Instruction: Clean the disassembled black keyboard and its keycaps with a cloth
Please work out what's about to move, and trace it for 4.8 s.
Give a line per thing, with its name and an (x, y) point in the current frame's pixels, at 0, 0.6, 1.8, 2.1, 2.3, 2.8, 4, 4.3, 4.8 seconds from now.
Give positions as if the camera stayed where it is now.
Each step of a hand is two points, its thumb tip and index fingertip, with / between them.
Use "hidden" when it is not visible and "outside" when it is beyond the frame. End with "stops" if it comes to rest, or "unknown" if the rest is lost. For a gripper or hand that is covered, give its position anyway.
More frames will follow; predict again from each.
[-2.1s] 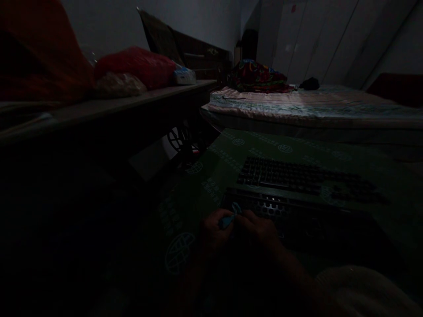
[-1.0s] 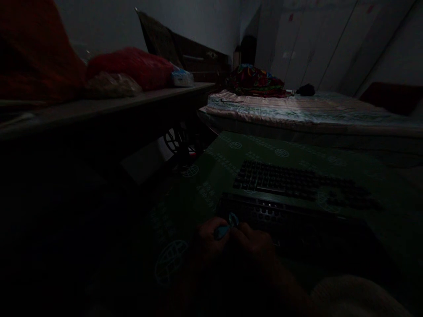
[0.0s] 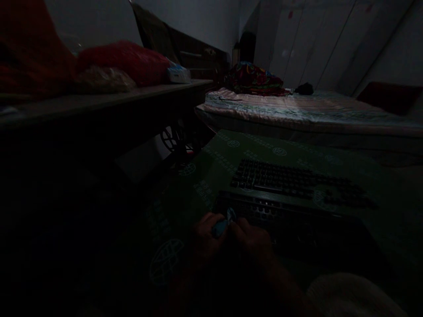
left hand: (225, 226)/(227, 220) (226, 230)/(230, 225) (226, 232)/(230, 228) (229, 230)/(231, 223) (229, 230)/(231, 224) (226, 230)/(228, 230) (227, 230)/(230, 229) stops
right hand: (233, 232)/(230, 229) (237, 231)/(232, 226) (235, 231)/(232, 227) (238, 227)/(233, 221) (238, 227)/(231, 220) (236, 230)/(231, 224) stops

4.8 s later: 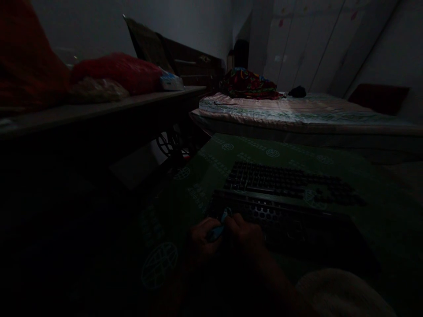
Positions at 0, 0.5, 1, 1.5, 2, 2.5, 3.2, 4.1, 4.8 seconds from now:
blue cleaning cloth: (219, 229) (222, 232) (221, 230) (234, 237) (237, 239) (235, 238) (242, 240) (247, 235) (241, 225)
left hand: (221, 233)/(224, 230) (225, 238)/(229, 230) (224, 234)/(226, 228) (235, 252)/(239, 232) (237, 254)/(241, 234) (235, 251)/(239, 230) (238, 259)/(243, 235) (242, 248)/(249, 246) (241, 232)/(244, 229)
right hand: (230, 229)/(227, 225) (232, 227)/(231, 228) (232, 229)/(228, 226) (253, 222)/(244, 220) (254, 221)/(248, 219) (250, 222)/(243, 218) (267, 217)/(262, 215) (259, 216)/(253, 217) (253, 214)/(245, 213)

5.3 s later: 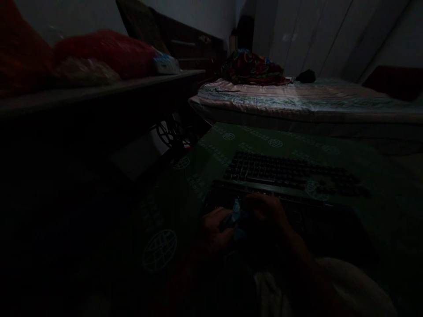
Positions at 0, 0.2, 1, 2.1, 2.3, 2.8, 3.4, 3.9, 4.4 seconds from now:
blue cleaning cloth: (236, 217) (235, 215) (236, 219) (242, 223) (243, 224) (243, 223) (243, 227) (252, 232) (251, 231)
left hand: (235, 223)/(237, 220) (235, 222)/(237, 217) (236, 226)/(237, 224) (244, 232)/(247, 226) (244, 233)/(247, 227) (244, 234)/(247, 223) (245, 236)/(248, 225) (251, 249)/(255, 230) (249, 246)/(253, 228)
right hand: (250, 204)/(243, 203) (250, 205)/(242, 203) (252, 206)/(245, 207) (258, 206)/(249, 207) (258, 205)/(249, 205) (258, 203)/(249, 203) (259, 205)/(250, 205) (270, 205)/(262, 209) (268, 203)/(260, 203)

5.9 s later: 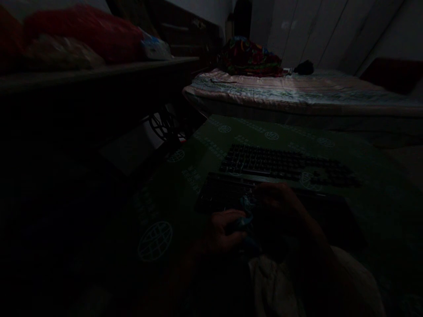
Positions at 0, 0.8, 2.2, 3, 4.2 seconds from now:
blue cleaning cloth: (246, 222) (248, 224) (243, 222) (237, 219) (238, 218)
left hand: (244, 235)/(249, 221) (244, 235)/(248, 222) (239, 230)/(242, 221) (236, 225)/(238, 214) (238, 227)/(241, 218)
right hand: (261, 196)/(255, 201) (267, 196)/(261, 199) (256, 195)/(249, 197) (246, 197)/(238, 197) (249, 197)/(241, 196)

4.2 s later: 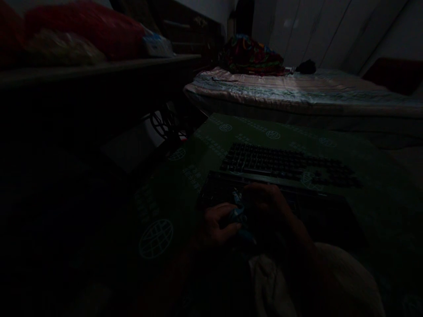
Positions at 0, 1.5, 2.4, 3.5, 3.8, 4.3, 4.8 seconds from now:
blue cleaning cloth: (239, 217) (234, 213) (232, 219) (231, 213) (232, 210) (231, 212) (234, 219)
left hand: (239, 226)/(242, 217) (237, 223)/(238, 221) (232, 225)/(228, 226) (232, 221)/(227, 224) (231, 220)/(230, 219) (232, 222)/(228, 225) (235, 227)/(230, 229)
right hand: (250, 195)/(241, 195) (243, 199)/(235, 199) (247, 199)/(241, 200) (242, 200)/(233, 202) (242, 200)/(233, 198) (242, 201)/(232, 202) (246, 200)/(239, 202)

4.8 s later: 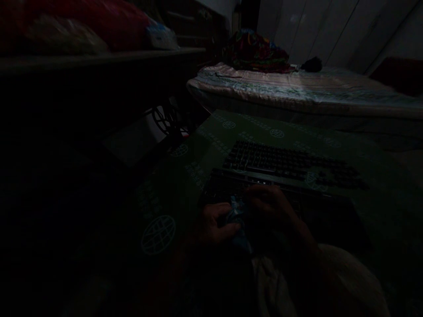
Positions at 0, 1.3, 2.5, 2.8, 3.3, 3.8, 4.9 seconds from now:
blue cleaning cloth: (237, 217) (237, 228) (234, 224) (234, 226) (232, 222) (235, 227) (236, 229)
left hand: (238, 226)/(233, 228) (238, 232)/(229, 233) (236, 230)/(231, 230) (236, 232)/(232, 231) (235, 227)/(231, 227) (237, 231)/(230, 232) (236, 232)/(227, 233)
right hand: (250, 198)/(243, 200) (250, 200)/(243, 203) (245, 202)/(237, 204) (243, 203)/(234, 204) (241, 204)/(231, 204) (250, 201)/(244, 203) (256, 202)/(252, 206)

